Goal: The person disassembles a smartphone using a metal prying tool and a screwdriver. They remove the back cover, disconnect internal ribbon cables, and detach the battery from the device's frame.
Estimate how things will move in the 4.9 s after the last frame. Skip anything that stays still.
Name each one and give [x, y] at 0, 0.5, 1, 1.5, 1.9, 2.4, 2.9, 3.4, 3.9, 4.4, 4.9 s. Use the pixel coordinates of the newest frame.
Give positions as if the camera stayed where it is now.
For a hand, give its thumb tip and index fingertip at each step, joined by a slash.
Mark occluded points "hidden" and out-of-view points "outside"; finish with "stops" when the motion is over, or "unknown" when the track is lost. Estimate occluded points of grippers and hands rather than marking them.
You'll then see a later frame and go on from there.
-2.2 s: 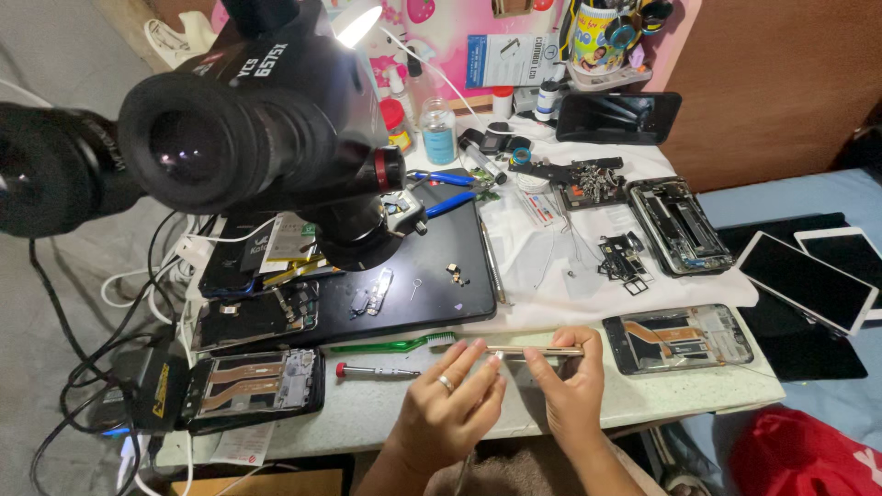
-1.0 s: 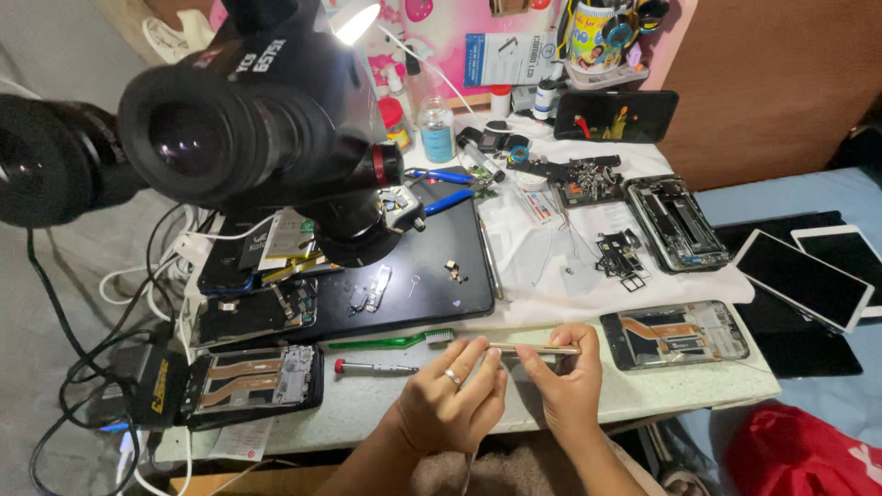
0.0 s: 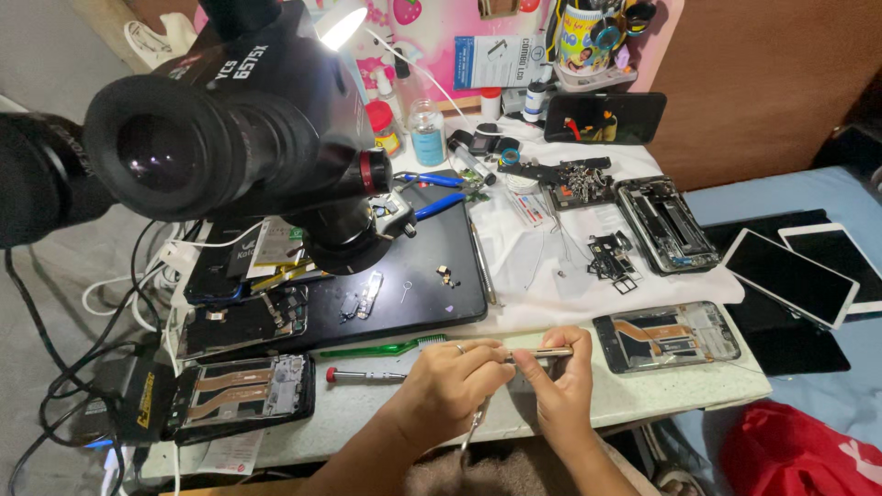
gold smartphone body: [531, 357] [538, 355] [538, 353] [550, 345] [562, 332] [563, 330] [553, 337] [568, 332] stops
metal prying tool: [471, 430] [488, 458] [473, 404] [482, 433] [474, 395] [470, 387] [482, 466] [497, 456] [516, 463] [486, 444] [466, 363]
left hand: [497, 383]/[506, 373] [508, 389]/[506, 375] [495, 373]/[509, 363] [511, 368]/[518, 358] [528, 354]/[519, 351] [530, 357]/[517, 351] [497, 377]/[494, 382] [519, 388]/[523, 378] [522, 377]/[515, 374] [517, 363]/[505, 378] [509, 360]/[498, 357]
right hand: [520, 356]/[550, 343] [518, 352]/[550, 340] [525, 353]/[550, 338] [534, 349]/[576, 322] [535, 340]/[579, 298] [533, 340]/[576, 299] [563, 331]/[610, 302] [572, 331]/[622, 305] [562, 332]/[617, 312] [556, 333]/[614, 308] [547, 336]/[609, 302]

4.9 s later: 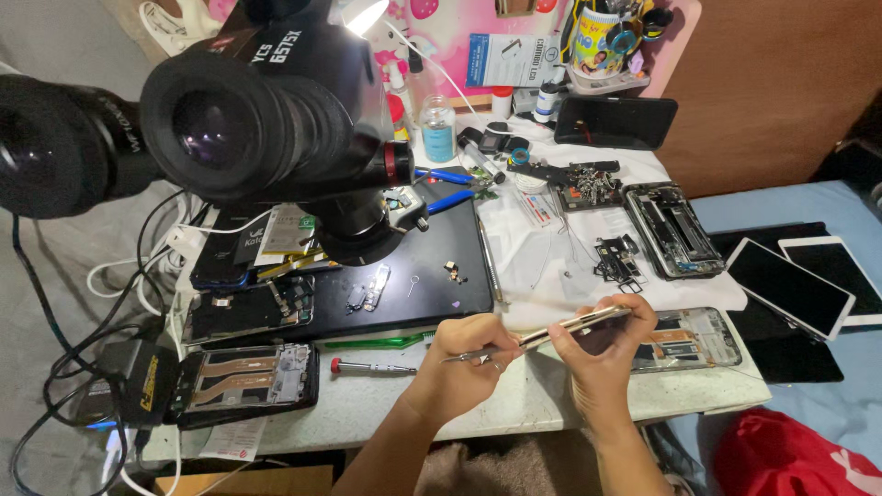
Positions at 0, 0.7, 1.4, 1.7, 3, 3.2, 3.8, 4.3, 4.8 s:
gold smartphone body: [572, 329] [576, 334] [574, 328] [573, 325] [524, 360] [512, 364] [507, 366] [510, 361] [525, 340]
metal prying tool: [473, 355] [511, 441] [495, 430] [473, 362] [422, 407] [402, 413] [422, 427] [434, 390] [421, 424]
left hand: [516, 354]/[505, 351] [522, 376]/[512, 372] [507, 366]/[506, 365] [509, 353]/[495, 352] [475, 379]/[464, 372] [464, 389]/[453, 378] [462, 393]/[455, 385] [476, 372]/[470, 371] [480, 377]/[468, 363]
right hand: [552, 332]/[615, 299] [550, 326]/[617, 301] [550, 318]/[615, 293] [554, 322]/[616, 291] [485, 397]/[489, 356] [475, 403]/[488, 356] [477, 395]/[489, 356] [483, 384]/[519, 332] [487, 358]/[557, 307]

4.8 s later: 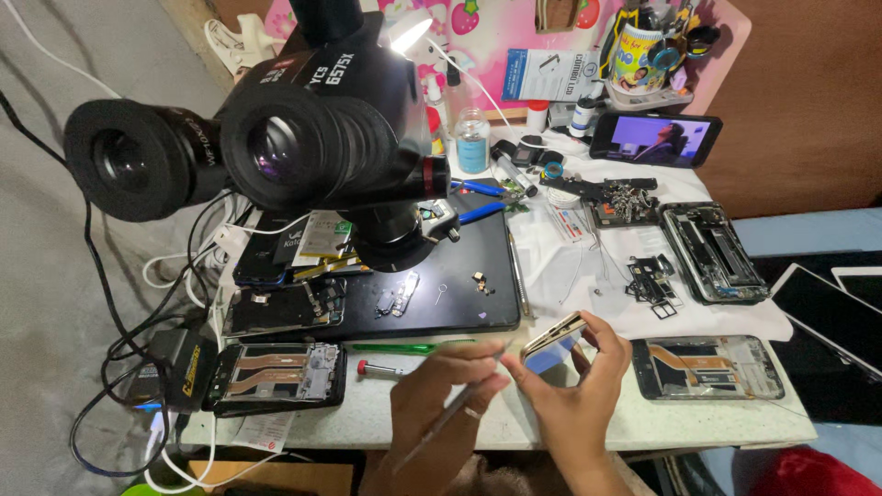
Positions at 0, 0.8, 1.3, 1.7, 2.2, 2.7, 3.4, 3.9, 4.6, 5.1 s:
gold smartphone body: [551, 347] [545, 356] [554, 357] [556, 353] [562, 353] [593, 346] [603, 358] [581, 357] stops
gold phone back cover: hidden hidden hidden hidden hidden [590, 336] [598, 344] [576, 336] stops
metal prying tool: [444, 420] [480, 413] [501, 409] [494, 345] [468, 420] [514, 460] [529, 415] [500, 468] [469, 437] [495, 441]
left hand: [504, 379]/[492, 365] [537, 397]/[523, 398] [524, 382]/[519, 375] [532, 357]/[520, 354] [525, 380]/[517, 380] [550, 384]/[538, 397] [558, 386]/[555, 375] [525, 387]/[518, 395] [494, 371]/[494, 365] [533, 397]/[512, 353]
right hand: [512, 363]/[585, 316] [532, 378]/[580, 337] [522, 373]/[587, 342] [517, 378]/[569, 342] [529, 377]/[582, 328] [573, 358]/[633, 324] [618, 355]/[646, 328] [625, 349]/[644, 319] [625, 359]/[644, 322] [624, 363]/[646, 325]

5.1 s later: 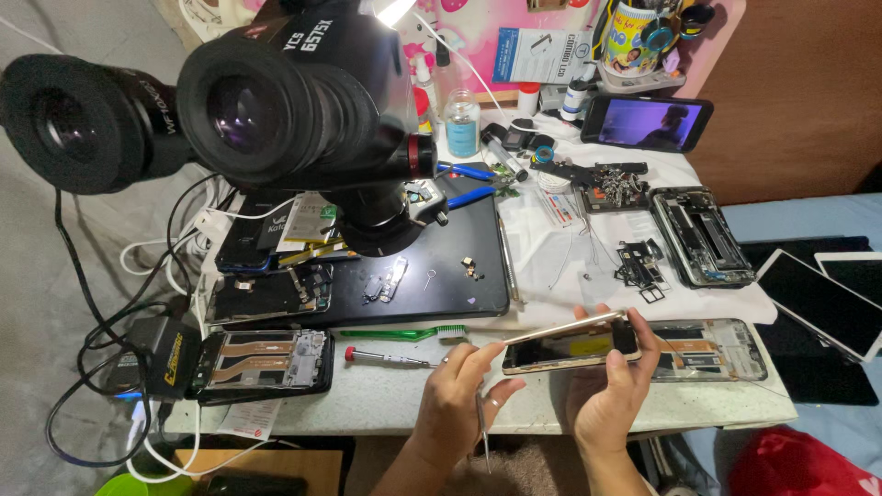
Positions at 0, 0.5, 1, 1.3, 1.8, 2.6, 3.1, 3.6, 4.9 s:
gold smartphone body: [568, 350] [561, 350] [525, 375] [506, 351] [501, 351] [505, 356] stops
gold phone back cover: [562, 328] [560, 312] [562, 316] [570, 304] [598, 299] [644, 259] [539, 248] stops
metal prying tool: [484, 430] [482, 432] [435, 451] [415, 431] [413, 419] stops
left hand: [522, 385]/[502, 342] [496, 367]/[503, 346] [457, 373]/[462, 358] [439, 359]/[437, 348] [432, 360]/[432, 349] [437, 362]/[436, 350] stops
right hand: [613, 352]/[635, 314] [637, 346]/[627, 312] [602, 327]/[608, 301] [584, 328]/[597, 295] [610, 322]/[637, 265] [671, 268]/[676, 238] [557, 252]/[558, 223] [559, 261]/[560, 225] [634, 228]/[647, 203]

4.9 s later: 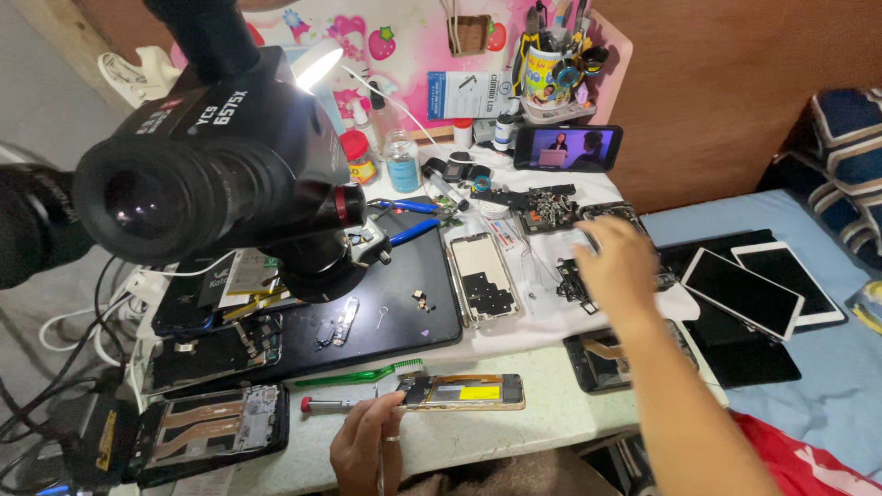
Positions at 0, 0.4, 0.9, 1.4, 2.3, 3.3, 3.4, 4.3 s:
stripped black and silver phone frame: [613, 216] [621, 243] [621, 245] [642, 229] [621, 234] [621, 222] [623, 224] [463, 257]
right hand: [570, 247]/[578, 223] [631, 250]/[645, 239] [621, 261]/[651, 241] [650, 241]/[665, 233] [615, 262]/[647, 241] [636, 257]/[651, 237] [635, 253]/[652, 236] [464, 294]/[493, 264]

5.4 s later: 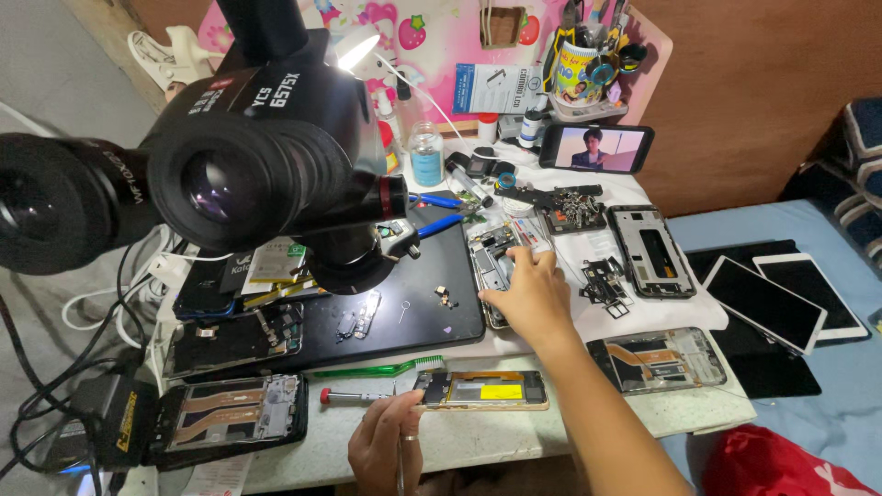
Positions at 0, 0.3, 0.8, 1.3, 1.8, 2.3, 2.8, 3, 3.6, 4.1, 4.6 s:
gold smartphone body: [482, 389] [485, 393] [484, 395] [484, 397] [498, 390] [513, 367] [508, 364] [509, 377] [511, 365] [531, 348] [537, 344]
metal prying tool: [400, 463] hidden hidden hidden hidden [432, 431] [416, 433] [426, 474] [443, 457] [433, 432] [422, 377]
stripped black and silver phone frame: [496, 269] [499, 270] [603, 228] [650, 244] [655, 251] stops
left hand: [414, 405]/[415, 395] [414, 409]/[414, 401] [417, 410]/[414, 399] [419, 415]/[418, 400] [431, 412]/[434, 388] [462, 375]/[459, 359] [457, 373]/[456, 368] [454, 386]/[451, 375] [476, 394]/[467, 352] [474, 382]/[469, 371] [459, 378]/[455, 363]
right hand: [481, 295]/[512, 251] [506, 278]/[512, 252] [621, 244]/[621, 215] [673, 260]/[668, 236] [569, 372]/[550, 345] [540, 353]/[541, 343] [544, 360]/[543, 352] [541, 376]/[540, 365] [493, 402]/[529, 343] [535, 360]/[558, 308] [566, 348]/[556, 319]

